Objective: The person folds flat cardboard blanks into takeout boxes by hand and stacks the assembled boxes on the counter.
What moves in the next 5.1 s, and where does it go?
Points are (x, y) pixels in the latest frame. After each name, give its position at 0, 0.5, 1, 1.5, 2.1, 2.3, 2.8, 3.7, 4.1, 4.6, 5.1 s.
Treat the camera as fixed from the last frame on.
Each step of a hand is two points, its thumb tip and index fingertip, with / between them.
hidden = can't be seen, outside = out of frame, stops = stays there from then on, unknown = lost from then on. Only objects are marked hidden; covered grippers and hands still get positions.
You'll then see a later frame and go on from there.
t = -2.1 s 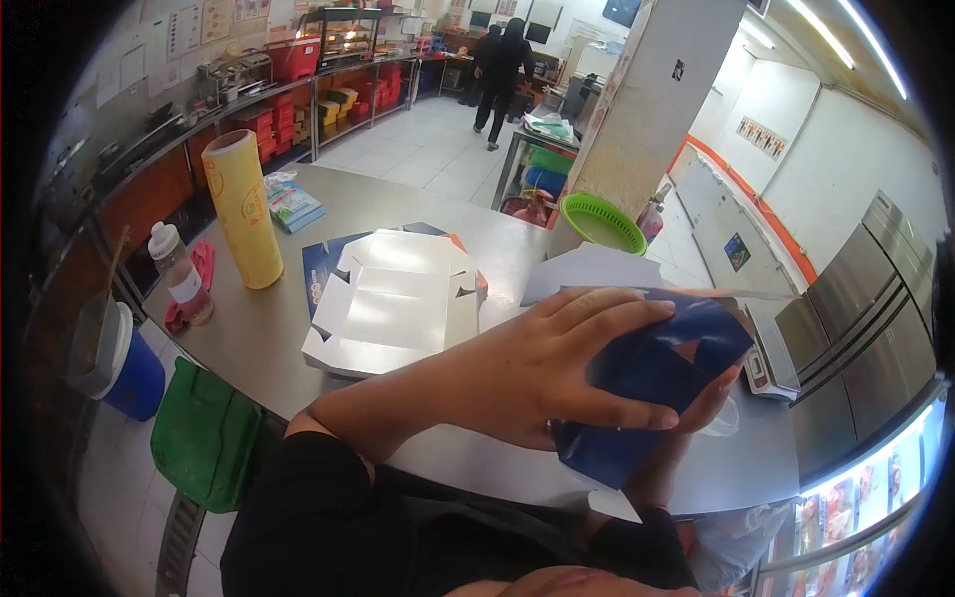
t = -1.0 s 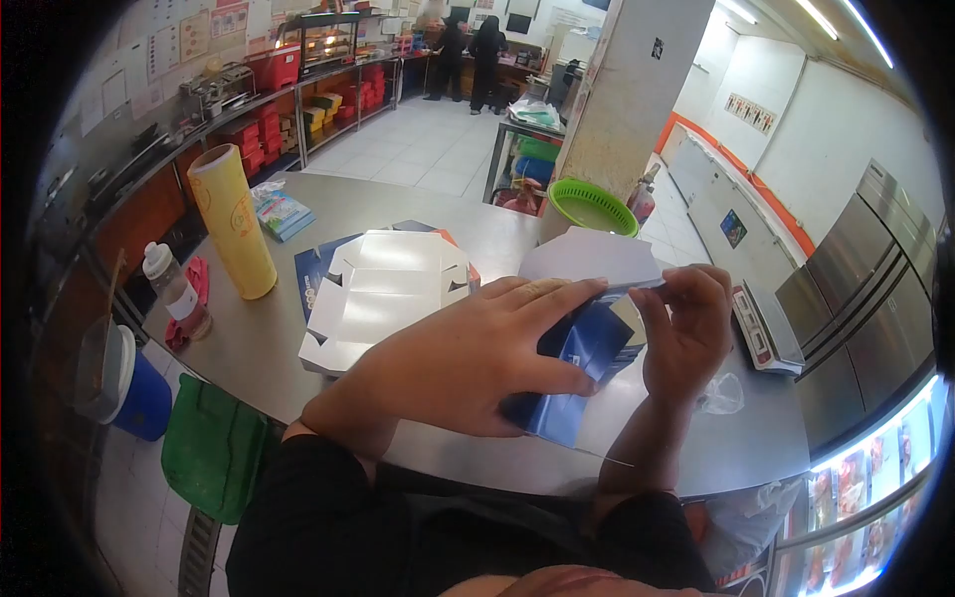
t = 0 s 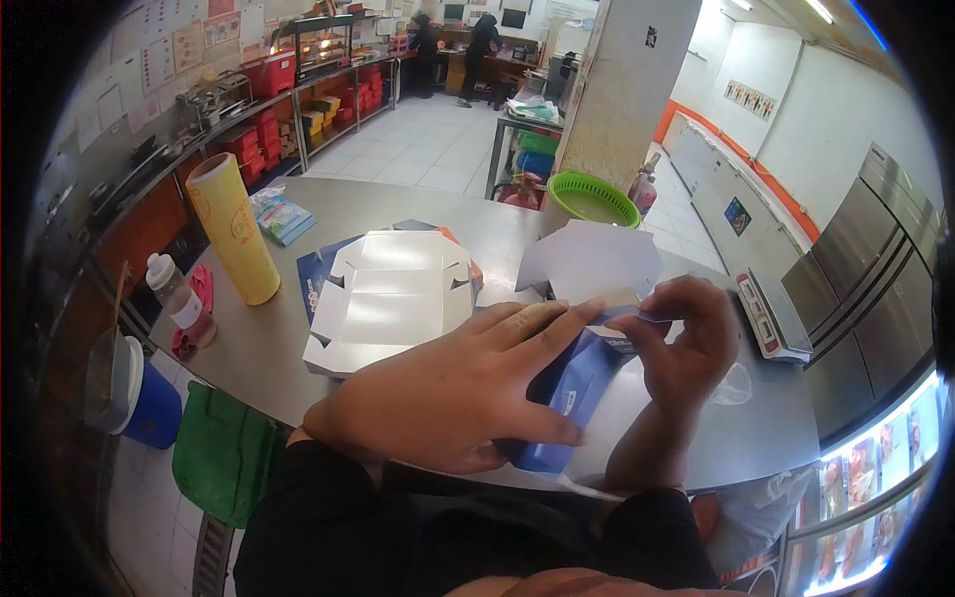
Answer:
blue and orange takeout box: (579, 385) (588, 348) (610, 313) (596, 318) (596, 296) (614, 272) (602, 272) (563, 214) (590, 232) (608, 244) (717, 322)
stack of nested blue takeout boxes: (592, 269) (592, 269) (592, 269) (592, 269) (592, 269) (592, 269) (592, 269) (592, 269) (592, 269) (599, 324) (601, 348)
left hand: (507, 457)/(595, 446) (538, 423)/(603, 392) (562, 380)/(603, 378) (538, 387)/(589, 367) (559, 368)/(590, 344) (567, 367)/(600, 353) (571, 365)/(604, 345) (546, 297)/(574, 268) (563, 312)/(591, 289) (601, 332)/(620, 309) (566, 344)/(572, 307)
right hand: (609, 318)/(658, 291) (609, 315)/(633, 284) (630, 311)/(612, 275) (625, 299)/(626, 291) (610, 294)/(605, 310) (642, 289)/(617, 262) (637, 296)/(609, 268) (600, 284)/(620, 299) (597, 281)/(600, 284) (625, 293)/(609, 259) (747, 311)/(757, 292)

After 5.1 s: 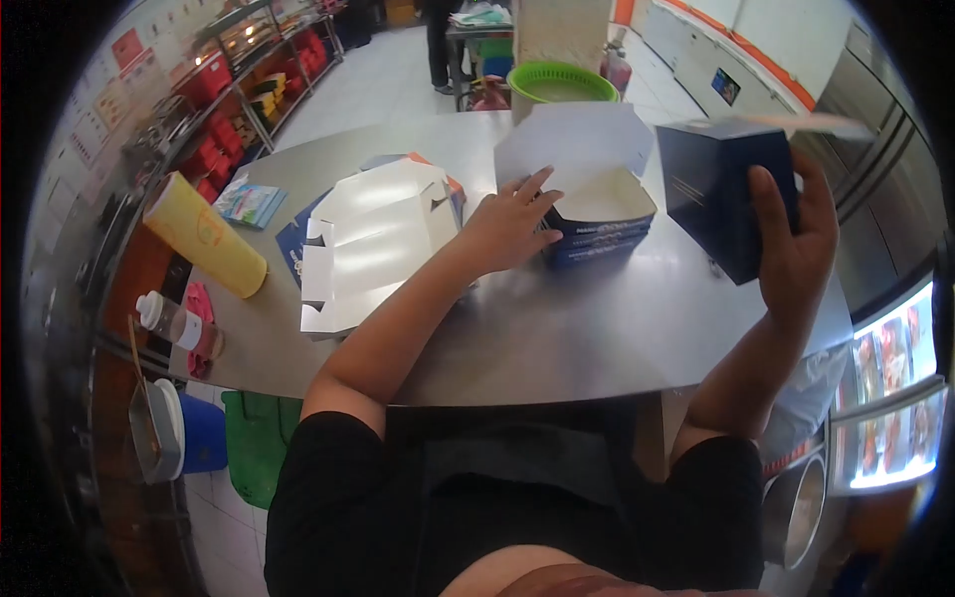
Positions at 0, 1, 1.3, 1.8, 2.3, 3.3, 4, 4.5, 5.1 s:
blue and orange takeout box: (724, 187) (551, 190) (565, 184) (554, 167) (554, 172) (588, 197) (596, 205) stops
stack of nested blue takeout boxes: (597, 236) (574, 251) (575, 248) (563, 259) (561, 258) (597, 257) (608, 264) stops
left hand: (562, 239)/(560, 198) (585, 280)/(595, 241) (577, 264)/(588, 239) (564, 251)/(566, 241) (561, 251)/(556, 236) (574, 255)/(552, 227) (568, 258)/(549, 217) (431, 312)/(426, 265) (402, 294)/(404, 277)
right hand: (757, 169)/(764, 148) (559, 211)/(561, 181) (561, 201)/(564, 178) (536, 208)/(551, 196) (559, 230)/(554, 193) (619, 162)/(615, 161) (621, 172)/(623, 174) (658, 156)/(656, 149) (609, 152)/(599, 143)

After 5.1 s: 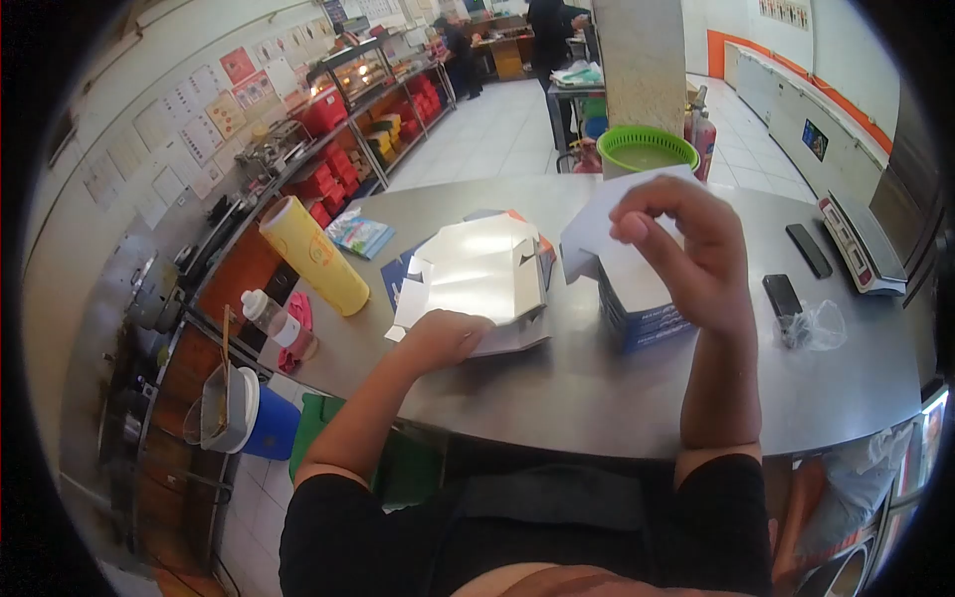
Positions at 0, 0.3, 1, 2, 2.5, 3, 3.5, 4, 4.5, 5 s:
blue and orange takeout box: (470, 281) (467, 256) (495, 146) (552, 207) (577, 190) (562, 196) (637, 261) (641, 197) (626, 169) (548, 172)
left hand: (482, 335)/(487, 321) (456, 291)/(451, 284) (516, 241)/(495, 227) (519, 221)/(507, 183) (537, 202)/(519, 164) (554, 229)/(545, 176) (569, 349)/(588, 307) (547, 237)/(548, 206) (570, 241)/(562, 239) (437, 186)/(447, 145)
right hand: (624, 223)/(621, 214) (639, 222)/(638, 218) (536, 287)/(549, 170) (595, 323)/(578, 255) (585, 271)/(575, 216) (551, 311)/(571, 237) (628, 251)/(661, 169) (702, 178)/(714, 163) (616, 194)/(614, 167) (629, 178)/(609, 191)

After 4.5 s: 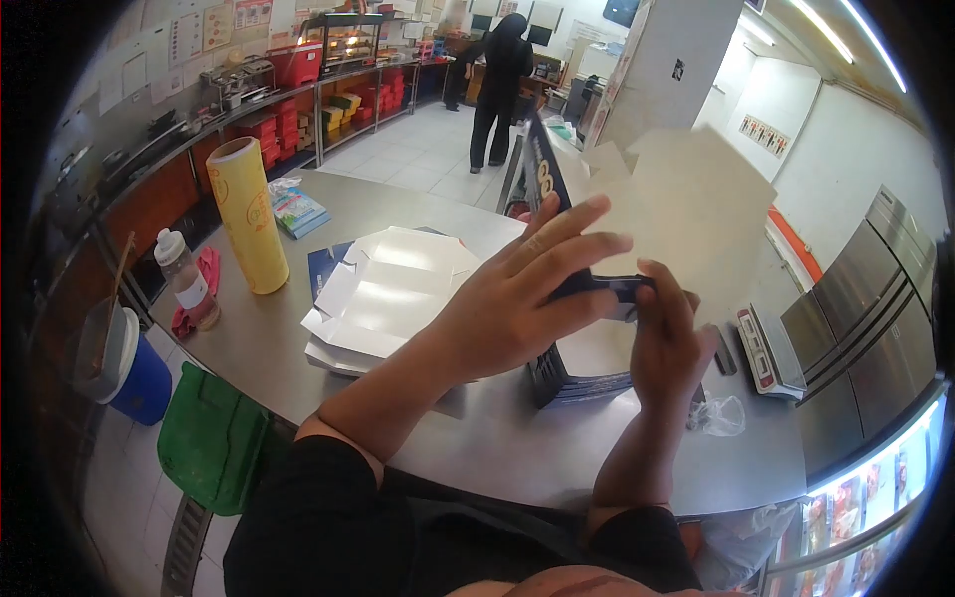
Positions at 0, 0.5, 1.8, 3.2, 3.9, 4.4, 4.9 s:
blue and orange takeout box: (627, 254) (547, 227) (611, 307) (632, 237) (645, 351) (641, 346) (626, 364)
left hand: (586, 310)/(589, 309) (493, 211)/(493, 167) (588, 372)/(640, 321) (587, 319)/(606, 310) (585, 478)/(641, 459) (581, 450)/(626, 430) (580, 459)/(627, 434)
right hand: (638, 282)/(647, 260) (655, 274)/(619, 273) (750, 457)/(761, 275) (630, 309)/(636, 309) (685, 385)/(702, 368) (665, 359)/(670, 384) (669, 351)/(656, 382)

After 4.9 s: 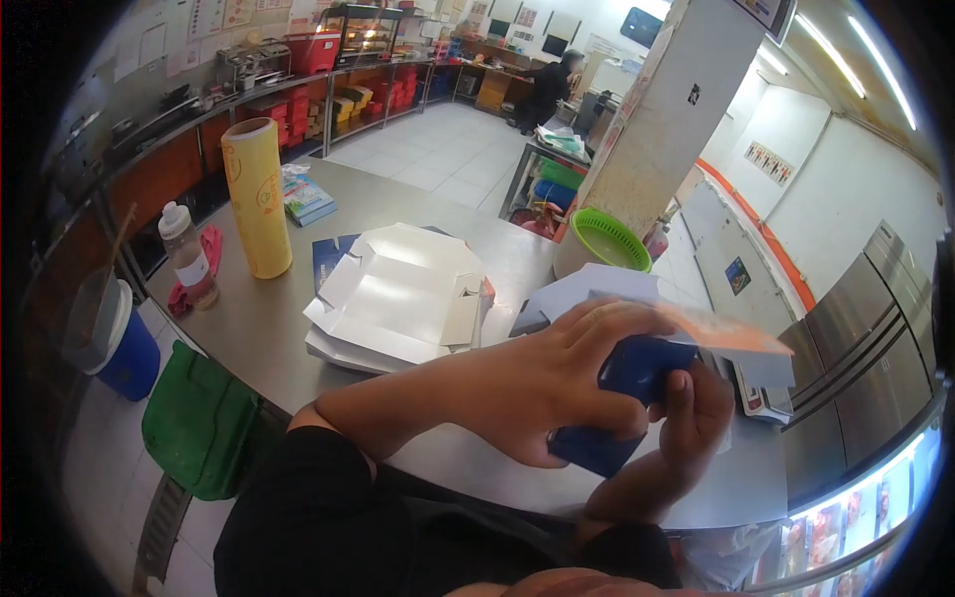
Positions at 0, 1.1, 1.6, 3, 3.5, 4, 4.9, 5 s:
blue and orange takeout box: (634, 373) (699, 368) (595, 341) (611, 341) (603, 351) (619, 364) stops
stack of nested blue takeout boxes: (567, 298) (592, 399) (578, 404) (567, 421) (576, 414) (579, 413) (558, 407) (558, 407)
left hand: (583, 463)/(634, 440) (571, 393)/(593, 349) (566, 419)/(591, 399) (573, 405)/(568, 376) (575, 418)/(574, 378) (574, 419)/(598, 382) (448, 377)/(456, 348) (445, 384)/(453, 356)
right hand: (676, 363)/(659, 393) (703, 359)/(724, 332) (589, 354)/(601, 321) (574, 387)/(583, 359) (604, 362)/(613, 350) (681, 333)/(671, 331) (673, 403)/(705, 394) (683, 391)/(718, 381)

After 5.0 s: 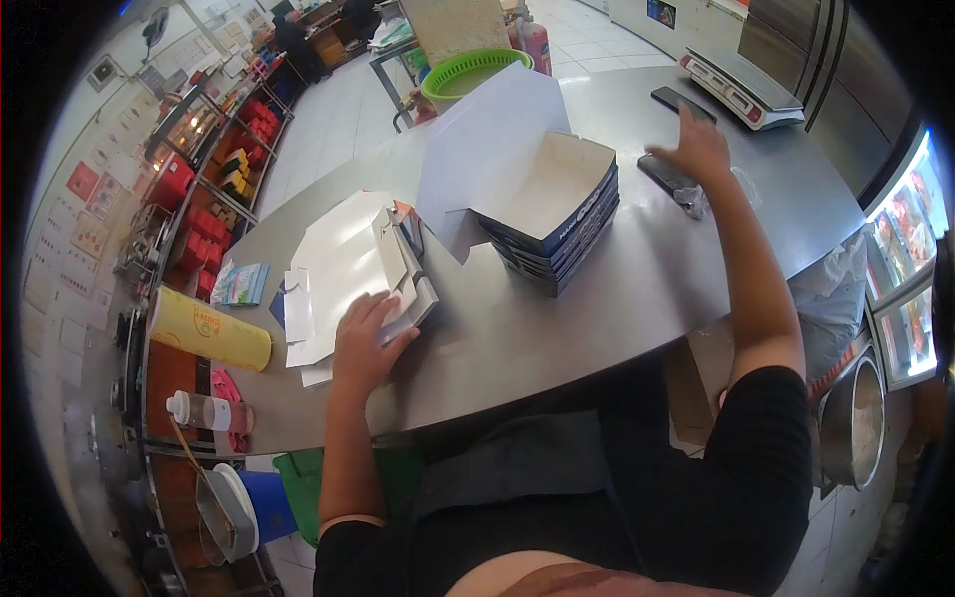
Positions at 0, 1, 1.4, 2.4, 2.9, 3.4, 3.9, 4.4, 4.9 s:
blue and orange takeout box: (351, 272) (225, 226) (276, 278) (351, 187) (376, 146) (394, 152) (397, 124) (409, 92) (346, 100)
left hand: (408, 328)/(395, 301) (191, 251)/(183, 249) (224, 321)/(268, 226) (274, 231)/(274, 194) (290, 238)/(291, 165) (355, 286)/(355, 253) (330, 199)/(246, 185) (358, 202)/(348, 194) (214, 256)/(194, 203)
right hand: (655, 149)/(685, 115) (431, 301)/(424, 252) (375, 304)/(313, 242) (348, 268)/(309, 234) (344, 213)/(325, 189) (351, 229)/(310, 146) (453, 55)/(449, 40) (377, 118)/(373, 93) (404, 91)/(385, 129)

